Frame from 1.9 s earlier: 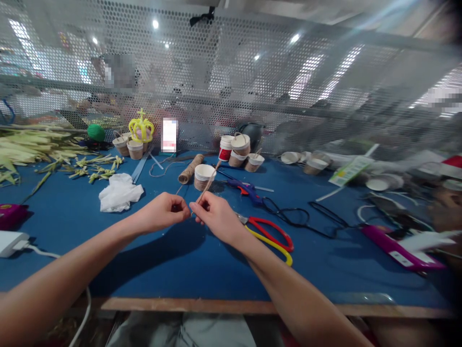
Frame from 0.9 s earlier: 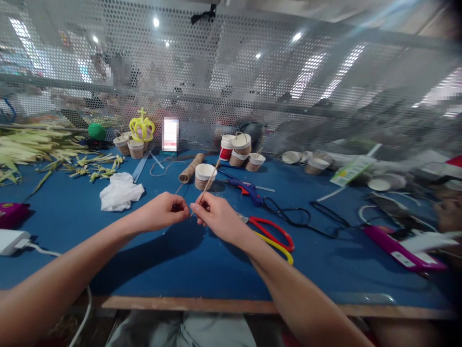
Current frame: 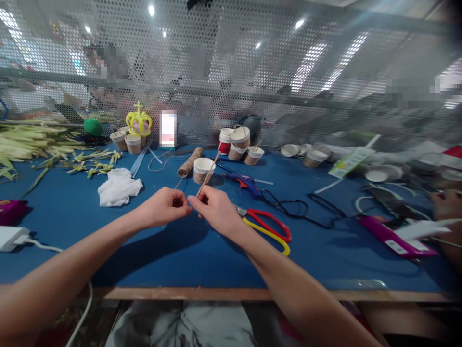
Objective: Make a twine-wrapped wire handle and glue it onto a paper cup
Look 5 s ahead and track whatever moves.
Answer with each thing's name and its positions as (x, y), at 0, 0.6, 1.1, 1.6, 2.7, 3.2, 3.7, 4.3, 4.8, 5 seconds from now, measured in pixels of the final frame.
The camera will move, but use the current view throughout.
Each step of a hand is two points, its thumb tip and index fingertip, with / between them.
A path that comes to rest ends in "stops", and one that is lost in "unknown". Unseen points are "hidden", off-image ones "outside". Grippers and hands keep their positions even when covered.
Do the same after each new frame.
twine-wrapped wire: (204, 181) (203, 182) (201, 183) (197, 183) (199, 193) (193, 184) (192, 162) (185, 170) (188, 179) (197, 182)
left hand: (190, 209)/(184, 213) (190, 207)/(185, 213) (189, 208)/(184, 215) (194, 208)/(185, 214) (194, 210)/(199, 212) (186, 183)/(185, 182) (186, 162)/(184, 162) (180, 157)/(177, 157) (186, 171)/(182, 174) (197, 183)/(196, 186)
right hand: (190, 197)/(198, 205) (190, 200)/(193, 205) (190, 200)/(198, 208) (187, 200)/(191, 204) (191, 203)/(198, 207) (197, 191)/(198, 197) (185, 201)/(181, 199) (190, 196)/(190, 210) (199, 187)/(195, 179) (201, 180)/(194, 185)

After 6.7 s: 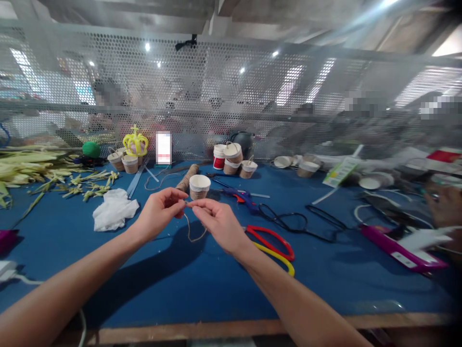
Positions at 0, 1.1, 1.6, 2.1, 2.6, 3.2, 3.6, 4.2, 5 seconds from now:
twine-wrapped wire: (187, 204) (187, 207) (189, 207) (188, 210) (183, 207) (183, 188) (182, 181) (183, 182) (188, 189)
scissors with red and yellow handles: (253, 235) (253, 235) (253, 235) (253, 235) (252, 239) (245, 236) (219, 232) (213, 237) (210, 230)
left hand: (187, 203)/(187, 198) (191, 206)/(184, 206) (190, 207)/(183, 206) (193, 209)/(184, 207) (187, 207)/(180, 206) (183, 187)/(180, 186) (180, 177)/(179, 176) (183, 180)/(182, 181) (190, 191)/(187, 192)
right hand: (193, 207)/(186, 207) (192, 208)/(187, 211) (191, 209)/(188, 213) (191, 212)/(188, 219) (260, 248)/(247, 228) (241, 231)/(227, 227) (228, 215)/(202, 230) (215, 220)/(198, 232) (204, 216)/(199, 230)

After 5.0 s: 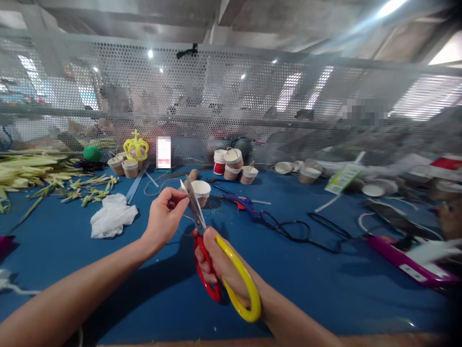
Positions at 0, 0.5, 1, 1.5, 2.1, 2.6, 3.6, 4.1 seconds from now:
twine-wrapped wire: (187, 197) (188, 197) (185, 194) (196, 216) (190, 210) (186, 205) (201, 221) (200, 221)
scissors with red and yellow handles: (208, 241) (208, 241) (222, 243) (227, 255) stops
blue hot glue gun: (244, 203) (244, 203) (244, 203) (244, 203) (241, 200) (249, 195) (222, 211) (222, 211)
left hand: (189, 199)/(186, 199) (189, 201)/(188, 201) (188, 196)/(185, 196) (203, 216)/(195, 216) (194, 214)/(190, 212) (188, 208)/(189, 205) (201, 222)/(202, 220) (198, 221)/(200, 220)
right hand: (202, 225)/(197, 240) (201, 226)/(197, 239) (206, 238)/(205, 239) (231, 230)/(231, 226) (243, 208)/(245, 207) (234, 202)/(233, 206) (203, 219)/(205, 223) (204, 218)/(204, 218)

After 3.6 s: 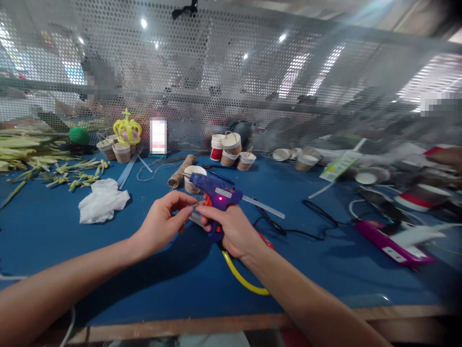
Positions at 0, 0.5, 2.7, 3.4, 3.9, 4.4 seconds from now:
twine-wrapped wire: (195, 205) (195, 206) (178, 184) (176, 183) stops
blue hot glue gun: (218, 195) (219, 195) (217, 204) stops
left hand: (195, 207)/(196, 205) (192, 206)/(194, 204) (175, 186)/(176, 184) (174, 186)/(175, 183) stops
right hand: (197, 204)/(199, 208) (198, 203)/(199, 203) (206, 217)/(204, 222) (206, 214)/(212, 231) (206, 214)/(212, 230) (206, 215)/(213, 234)

